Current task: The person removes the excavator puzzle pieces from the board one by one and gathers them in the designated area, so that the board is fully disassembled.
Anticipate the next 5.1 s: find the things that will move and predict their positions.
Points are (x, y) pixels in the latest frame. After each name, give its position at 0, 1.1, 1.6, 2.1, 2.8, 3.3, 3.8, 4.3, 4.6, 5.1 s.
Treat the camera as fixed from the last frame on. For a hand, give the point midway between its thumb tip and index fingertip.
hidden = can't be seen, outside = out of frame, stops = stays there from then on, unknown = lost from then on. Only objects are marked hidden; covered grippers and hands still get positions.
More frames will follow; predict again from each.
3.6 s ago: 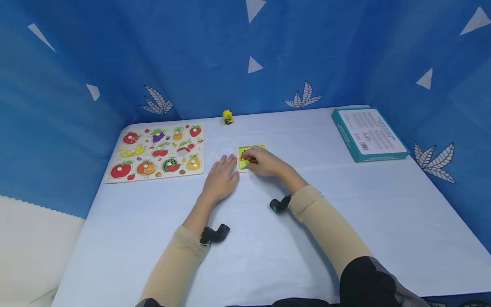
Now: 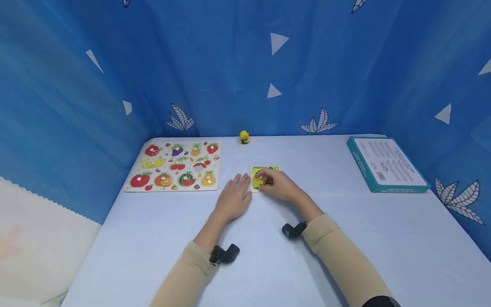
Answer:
yellow-green corner puzzle piece: (258, 182) (291, 184) (297, 191) (297, 191) (298, 192) (297, 193) (296, 193) (296, 195) (296, 195) hidden
right hand: (257, 184) (291, 185) (297, 192) (298, 193) (297, 192) (297, 193) (297, 193) (290, 184) (275, 178) (257, 176)

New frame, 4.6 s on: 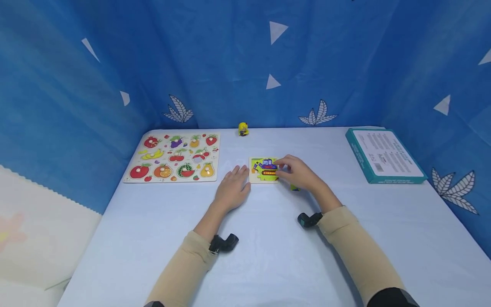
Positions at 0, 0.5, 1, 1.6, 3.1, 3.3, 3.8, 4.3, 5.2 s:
right hand: (274, 170) (256, 168) stops

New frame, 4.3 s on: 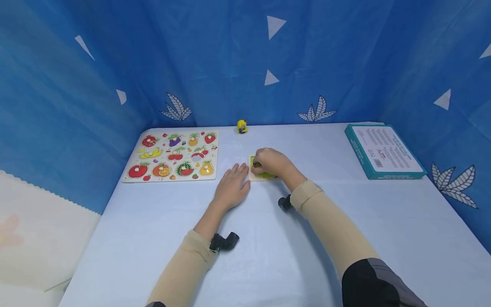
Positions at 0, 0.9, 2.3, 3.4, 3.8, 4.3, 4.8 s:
puzzle piece with orange excavator bucket: (255, 167) (255, 167) (255, 166) (256, 165) (255, 164) (256, 161) (272, 157)
right hand: (253, 170) (254, 169) (252, 168) (251, 169) (249, 166) (250, 162) (265, 161)

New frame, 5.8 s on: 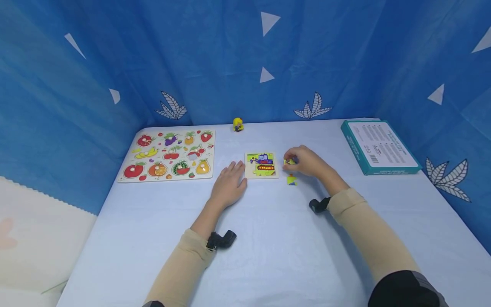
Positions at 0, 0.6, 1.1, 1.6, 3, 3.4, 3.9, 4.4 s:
right hand: (284, 165) (285, 166) (288, 166) (284, 161) (249, 160) stops

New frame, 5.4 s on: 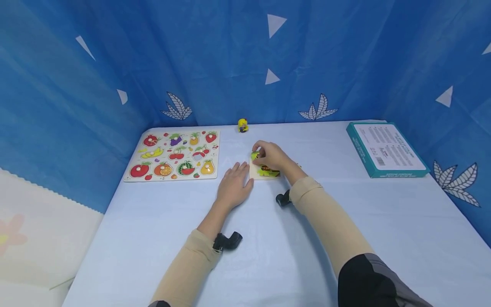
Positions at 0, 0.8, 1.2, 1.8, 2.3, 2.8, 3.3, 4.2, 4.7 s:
green puzzle piece with excavator arm: (255, 155) (288, 143) (292, 149) (292, 152) (292, 154) hidden hidden (293, 153) (293, 153)
right hand: (253, 156) (286, 143) (292, 149) (291, 153) (289, 152) (267, 154) (260, 159) stops

